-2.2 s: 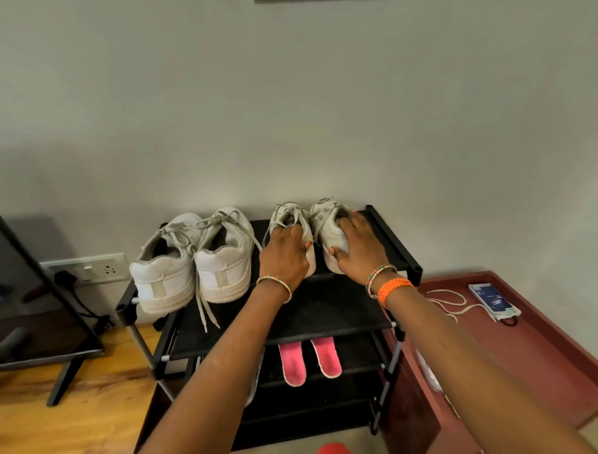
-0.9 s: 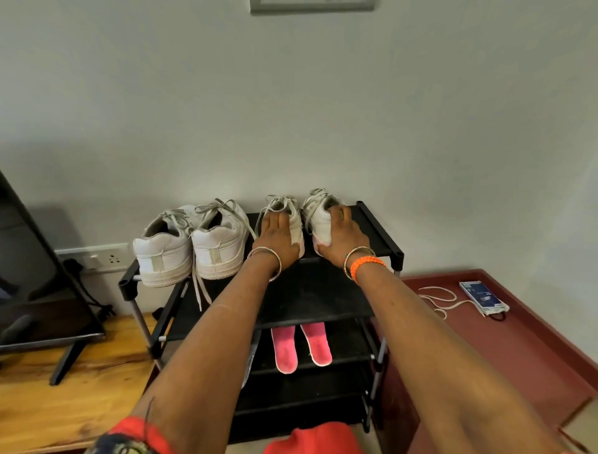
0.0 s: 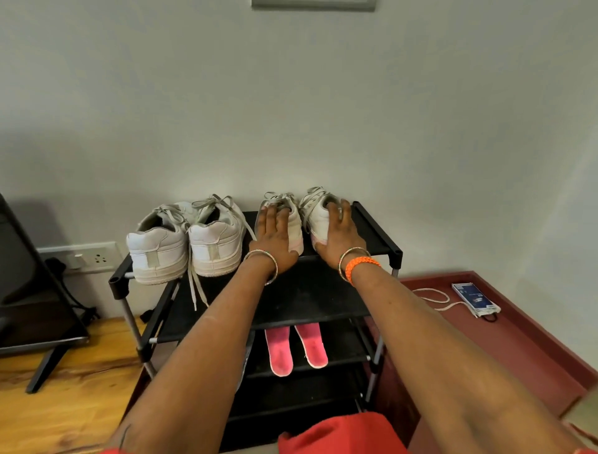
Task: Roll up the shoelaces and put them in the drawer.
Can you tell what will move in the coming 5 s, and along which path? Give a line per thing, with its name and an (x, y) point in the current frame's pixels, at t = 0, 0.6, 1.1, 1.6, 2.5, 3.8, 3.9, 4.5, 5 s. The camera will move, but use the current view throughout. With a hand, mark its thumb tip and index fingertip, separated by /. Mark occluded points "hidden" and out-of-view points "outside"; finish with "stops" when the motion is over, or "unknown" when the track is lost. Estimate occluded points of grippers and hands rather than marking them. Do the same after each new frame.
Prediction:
white shoelace: (451, 306) (451, 306) (451, 306) (437, 308) (540, 279) (473, 307) (467, 311) (407, 317) (390, 312)
left hand: (294, 250)/(284, 206) (380, 290)/(386, 257) (426, 322)/(426, 300) (423, 312)/(421, 298) (529, 241)/(517, 226) (347, 265)/(350, 284) (343, 253)/(351, 267) (391, 285)/(402, 302) (374, 279)/(393, 291)
right hand: (315, 240)/(327, 206) (419, 283)/(423, 256) (438, 313)/(432, 313) (437, 316)/(442, 318) (538, 228)/(529, 225) (468, 280)/(457, 290) (457, 288)/(448, 302) (408, 261)/(414, 287) (359, 318)/(369, 332)

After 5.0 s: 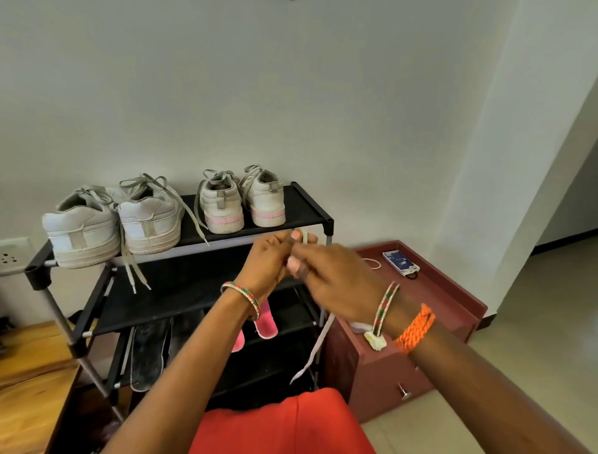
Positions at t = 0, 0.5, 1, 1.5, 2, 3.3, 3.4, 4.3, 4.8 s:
white shoelace: (305, 242) (301, 243) (319, 266) (312, 248) (331, 254) (339, 244) (343, 244) (344, 267) (331, 270)
left hand: (302, 233)/(317, 241) (295, 225)/(313, 222) (318, 251)/(335, 259) (309, 238)/(324, 231) (327, 244)/(344, 239) (338, 241)/(354, 240) (341, 242)/(355, 249) (335, 242)/(350, 245) (328, 255)/(337, 256)
right hand: (286, 261)/(296, 272) (305, 269)/(307, 279) (335, 241)/(333, 256) (303, 278)/(306, 293) (343, 246)/(339, 263) (332, 262)/(343, 289) (339, 253)/(348, 274) (353, 273)/(339, 274) (336, 289)/(339, 277)

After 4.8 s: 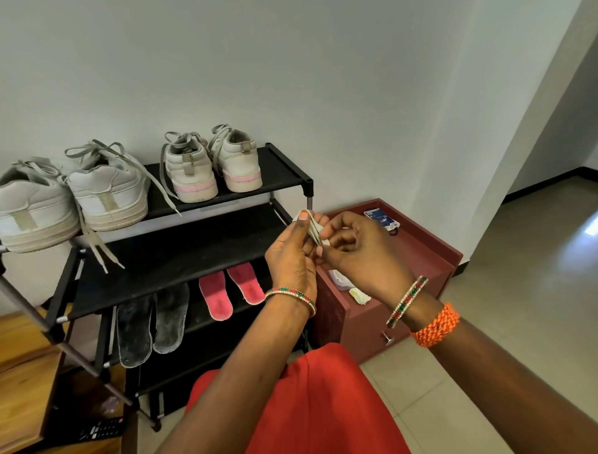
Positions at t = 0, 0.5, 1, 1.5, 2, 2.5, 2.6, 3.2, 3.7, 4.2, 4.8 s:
white shoelace: (313, 229) (315, 230) (320, 246) (386, 266) (378, 259) stops
white shoelace: (326, 229) (326, 229) (326, 229) (326, 229) (326, 229) (326, 229) (326, 229) (326, 229) (324, 230) (362, 205) (410, 186)
left hand: (309, 214)/(318, 214) (315, 231)/(322, 229) (321, 248)/(328, 241) (338, 261)/(357, 264) (349, 246)/(357, 242) (340, 249)/(348, 242) (339, 248)/(347, 242) (327, 242)/(330, 230) (318, 244)/(322, 234) (346, 207)/(339, 188) (423, 132)/(416, 128)
right hand: (319, 248)/(321, 236) (315, 245)/(311, 239) (331, 243)/(329, 244) (386, 264)/(392, 275) (381, 260)/(380, 265) (384, 255)/(384, 257) (384, 254)/(385, 256) (382, 235)/(380, 232) (337, 235)/(337, 238) (371, 175)/(370, 175) (420, 121)/(419, 119)

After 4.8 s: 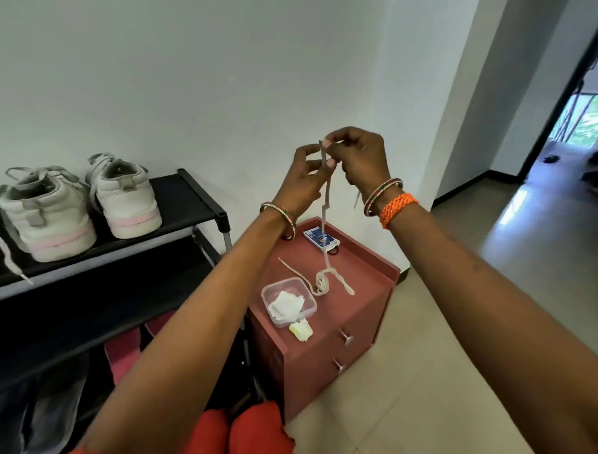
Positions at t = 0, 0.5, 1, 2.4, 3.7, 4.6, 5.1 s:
white shoelace: (325, 220) (303, 163) (259, 267) (305, 243) (226, 376) (268, 283) (264, 307)
left hand: (334, 158)/(328, 152) (259, 196)/(269, 201) (317, 175)/(328, 181) (244, 258)/(249, 277) (208, 241)/(216, 245) (256, 271)/(257, 284) (270, 275)/(268, 310)
right hand: (330, 146)/(327, 144) (505, 64)/(494, 67) (332, 160)/(315, 173) (380, 210)/(367, 231) (264, 356)/(276, 375) (315, 253)/(317, 275) (271, 256)/(281, 285)

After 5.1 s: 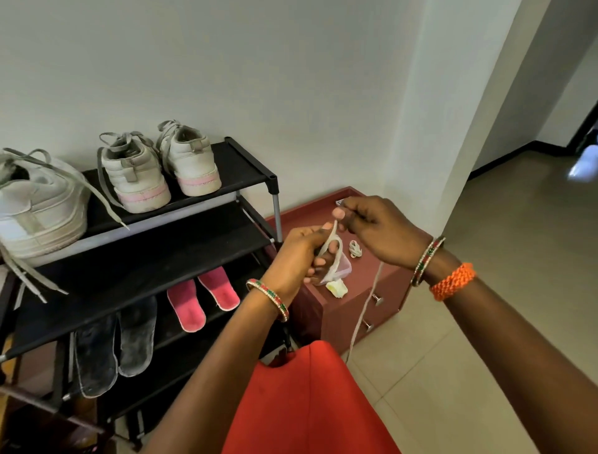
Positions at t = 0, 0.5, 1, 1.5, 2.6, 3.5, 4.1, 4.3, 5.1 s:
white shoelace: (333, 243) (311, 250) (308, 260) (301, 249) (300, 240) (310, 250) (320, 275) (323, 284) (376, 247)
left hand: (330, 223)/(333, 249) (312, 226)/(323, 255) (300, 230)/(324, 258) (292, 230)/(322, 247) (283, 211)/(323, 227) (286, 226)/(326, 231) (316, 252)/(342, 265) (312, 254)/(340, 266) (327, 247)/(336, 243)
right hand: (332, 207)/(341, 231) (320, 215)/(325, 238) (317, 232)/(317, 243) (316, 273)/(303, 276) (318, 308)/(304, 307) (311, 285)/(313, 288) (323, 271)/(325, 273) (315, 282)/(331, 274) (378, 256)/(383, 255)

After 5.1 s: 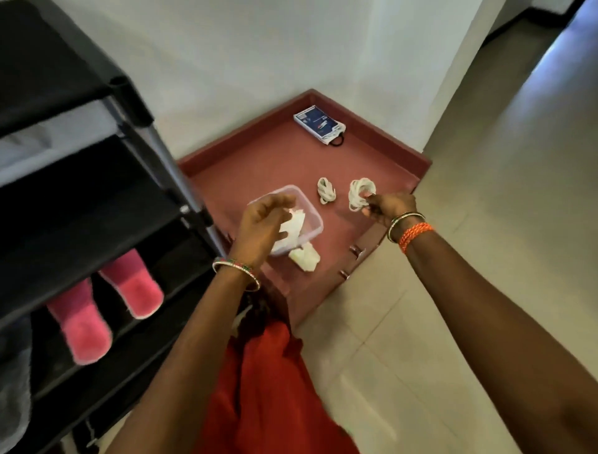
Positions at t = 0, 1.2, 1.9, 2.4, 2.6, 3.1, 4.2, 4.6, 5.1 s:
white shoelace: (361, 194) (353, 176) stops
reddish-brown drawer with metal knob: (354, 251) (354, 251) (354, 251) (360, 250) (359, 251) (357, 249) (384, 267) (388, 269) (393, 272)
left hand: (283, 210)/(298, 202) (312, 170)/(322, 166) (319, 184)/(332, 176) (345, 252)/(360, 241) (343, 252)/(357, 242) (332, 250)/(341, 240) (384, 323)/(388, 316) (382, 330)/(388, 323) (376, 303)/(378, 297)
right hand: (362, 203)/(370, 202) (362, 173)/(373, 180) (384, 195)/(386, 203) (359, 251)/(359, 244) (358, 251)/(360, 245) (363, 254)/(366, 251) (400, 296)/(405, 308) (405, 300)/(413, 314) (408, 303)/(421, 320)

